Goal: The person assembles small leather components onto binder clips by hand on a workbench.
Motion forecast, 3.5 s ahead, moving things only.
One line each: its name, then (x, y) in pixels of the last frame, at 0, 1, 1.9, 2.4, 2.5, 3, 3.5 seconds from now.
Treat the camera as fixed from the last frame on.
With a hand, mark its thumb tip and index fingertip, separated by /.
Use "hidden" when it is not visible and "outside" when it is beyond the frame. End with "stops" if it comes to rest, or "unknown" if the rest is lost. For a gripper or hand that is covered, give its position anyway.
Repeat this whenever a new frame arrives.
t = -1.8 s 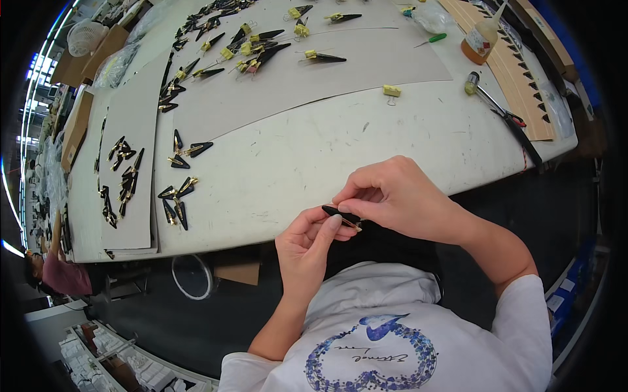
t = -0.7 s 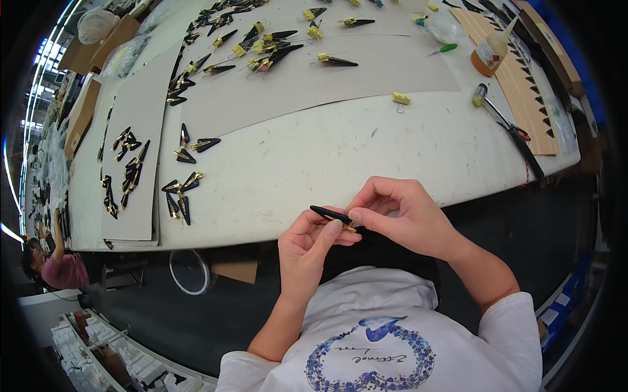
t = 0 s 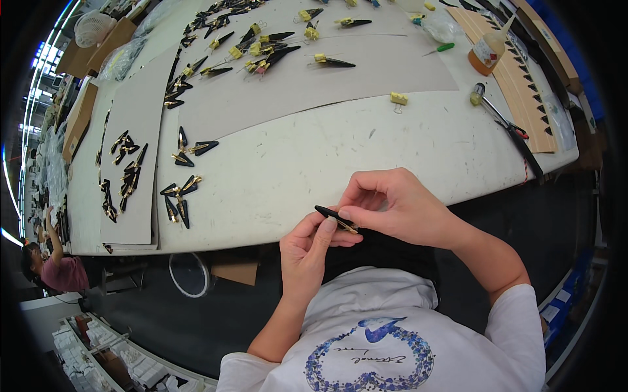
black pointed leather piece with gold hardware: (335, 218) (341, 218) (343, 207) (336, 207) (328, 214) (306, 227) (314, 227)
left hand: (332, 219)/(343, 213) (334, 220)/(340, 215) (333, 204)/(343, 200) (318, 209)/(335, 197) (330, 221)/(333, 202) (317, 232)/(315, 219) (328, 233)/(323, 222)
right hand: (349, 214)/(352, 215) (355, 215)/(361, 211) (356, 211)/(365, 210) (360, 213)/(362, 202) (351, 217)/(350, 208) (333, 223)/(331, 221) (339, 225)/(342, 221)

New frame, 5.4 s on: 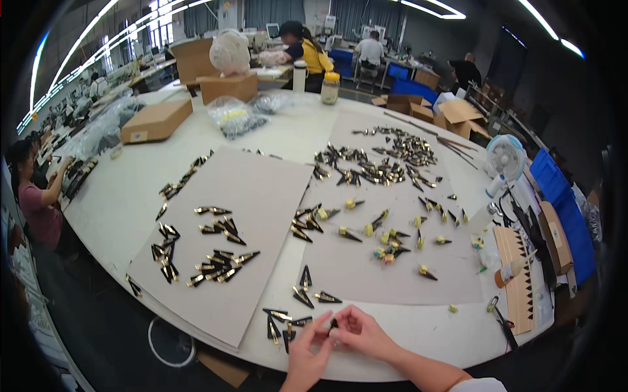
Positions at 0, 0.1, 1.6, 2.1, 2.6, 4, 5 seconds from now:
black pointed leather piece with gold hardware: (334, 324) (343, 327) (418, 350) (421, 347) (421, 350) (402, 329) (415, 329)
left hand: (331, 332)/(329, 315) (341, 333)/(337, 315) (406, 347)/(405, 345) (412, 341)/(410, 341) (410, 347)/(408, 348) (390, 326)/(390, 331) (404, 342)/(404, 342)
right hand: (335, 330)/(337, 330) (342, 330)/(344, 329) (411, 352)/(411, 348) (415, 348)/(412, 349) (417, 351)/(415, 355) (425, 341)/(419, 342) (415, 337)/(415, 333)

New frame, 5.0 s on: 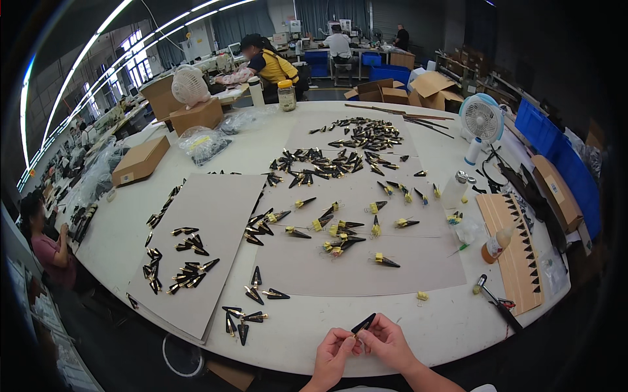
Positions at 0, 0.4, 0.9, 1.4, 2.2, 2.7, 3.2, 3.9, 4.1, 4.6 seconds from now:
black pointed leather piece with gold hardware: (363, 324) (371, 327) (375, 326) (376, 330) (374, 335) (380, 331) (377, 332) (364, 330) (370, 331) (374, 334)
left hand: (352, 338)/(354, 338) (365, 340)/(365, 340) (367, 343)/(369, 341) (367, 346)/(368, 344) (367, 346)/(367, 346) (371, 341)/(371, 343) (368, 343)/(367, 345) (347, 326)/(352, 332) (355, 333)/(358, 337) (363, 345)/(362, 346)
right hand: (362, 333)/(364, 328) (370, 333)/(370, 334) (370, 334)/(370, 334) (372, 331)/(370, 336) (376, 333)/(373, 335) (389, 317)/(379, 332) (383, 325)/(381, 334) (381, 324)/(370, 325) (386, 319)/(373, 322) (391, 316)/(374, 322)

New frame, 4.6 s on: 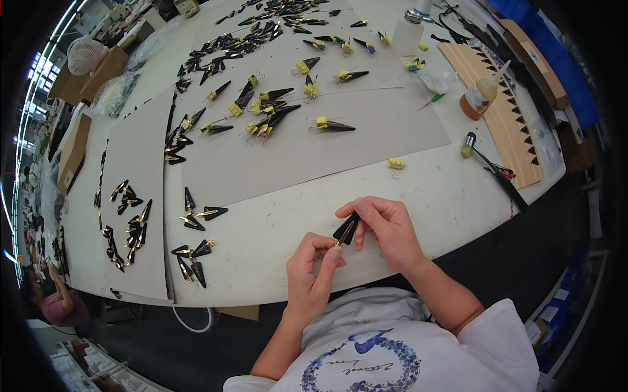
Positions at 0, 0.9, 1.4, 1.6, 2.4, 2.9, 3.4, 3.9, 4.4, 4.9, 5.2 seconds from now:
black pointed leather piece with gold hardware: (346, 229) (352, 235) (352, 227) (328, 215) (183, 254) (141, 263) stops
black leather piece with yellow binder clip: (218, 91) (218, 91) (218, 91) (218, 91) (218, 91) (218, 91) (218, 91) (218, 91) (213, 85) (333, 231) (349, 231)
left hand: (334, 249)/(336, 248) (346, 252)/(342, 251) (341, 238)/(343, 238) (302, 232)/(305, 227) (145, 275)/(132, 264) (142, 271)/(137, 263) (127, 263)/(126, 256) (220, 116)/(216, 103) (206, 94)/(206, 86) (306, 225)/(315, 209) (340, 246)/(340, 228)
right hand: (360, 201)/(341, 213) (360, 215)/(353, 226) (359, 219)/(355, 226) (368, 212)/(361, 222) unknown

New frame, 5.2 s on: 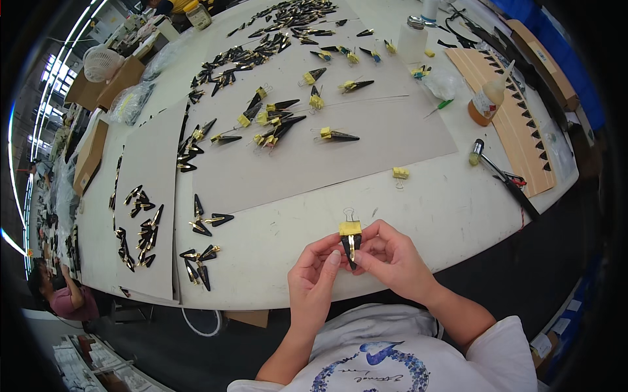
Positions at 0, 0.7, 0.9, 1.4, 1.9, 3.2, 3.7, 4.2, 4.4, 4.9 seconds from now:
right hand: (358, 253)/(359, 248) (354, 239)/(352, 240) (355, 238)/(354, 239) (353, 243)/(358, 243) (355, 238)/(360, 240) stops

